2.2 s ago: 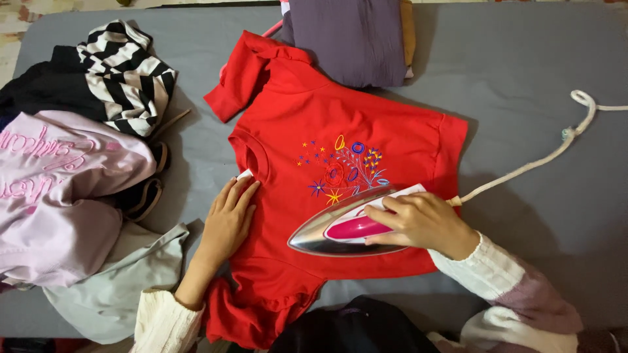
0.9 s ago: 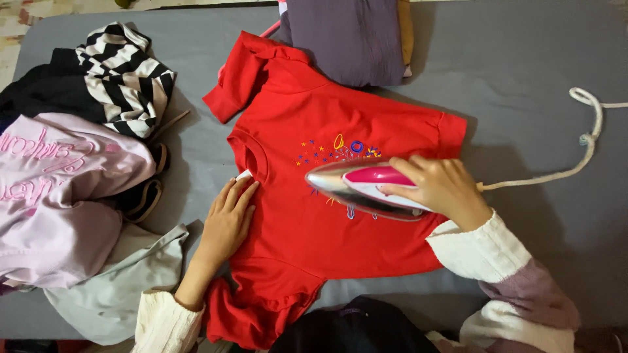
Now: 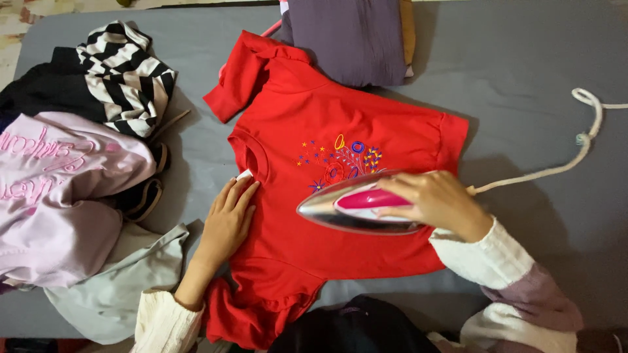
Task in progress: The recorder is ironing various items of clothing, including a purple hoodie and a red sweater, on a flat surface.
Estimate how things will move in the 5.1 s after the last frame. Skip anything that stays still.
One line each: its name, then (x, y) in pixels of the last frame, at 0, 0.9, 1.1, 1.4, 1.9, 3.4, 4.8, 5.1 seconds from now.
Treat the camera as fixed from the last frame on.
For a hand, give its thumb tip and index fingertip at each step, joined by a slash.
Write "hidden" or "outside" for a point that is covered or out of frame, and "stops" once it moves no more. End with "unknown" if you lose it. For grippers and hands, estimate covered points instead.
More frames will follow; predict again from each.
pink and white clothes iron: (368, 206) (363, 215) (375, 192) (365, 212) (371, 199) (357, 225) (367, 203) (376, 188)
right hand: (380, 219)/(383, 186) (376, 231)/(376, 197) (384, 201)/(389, 171) (377, 223)/(381, 190) (382, 211)/(386, 177) (369, 239)/(371, 204) (379, 215)/(384, 182) (386, 194)/(394, 163)

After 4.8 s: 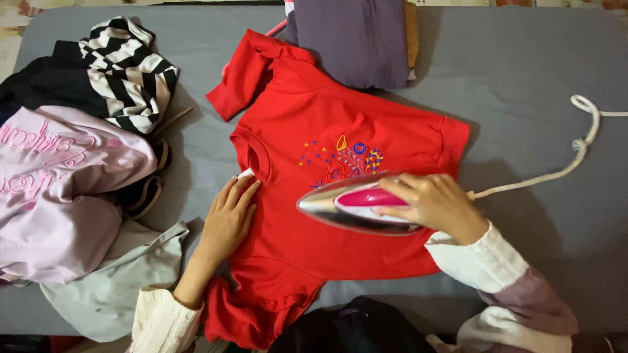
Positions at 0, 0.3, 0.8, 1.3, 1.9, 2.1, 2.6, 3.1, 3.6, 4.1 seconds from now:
pink and white clothes iron: (368, 205) (377, 190) (358, 225) (379, 186) (358, 225) (363, 211) (371, 202) (363, 213) (373, 197) (366, 209)
right hand: (380, 216)/(385, 184) (387, 196)/(396, 165) (370, 244)/(373, 209) (388, 194)/(397, 160) (370, 243)/(373, 207) (376, 226)/(380, 193) (385, 208)/(390, 177) (377, 229)/(378, 192) (386, 203)/(392, 171) (379, 224)/(383, 191)

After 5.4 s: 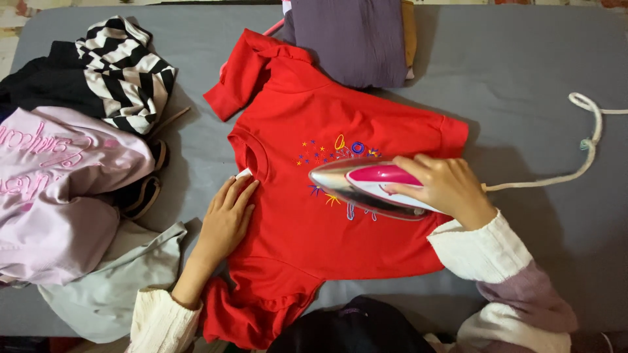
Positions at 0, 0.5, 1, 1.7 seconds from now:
pink and white clothes iron: (379, 186) (362, 213) (369, 206) (364, 211)
right hand: (387, 195)/(395, 165) (373, 226)/(379, 193) (381, 218)/(386, 183) (376, 222)/(380, 190)

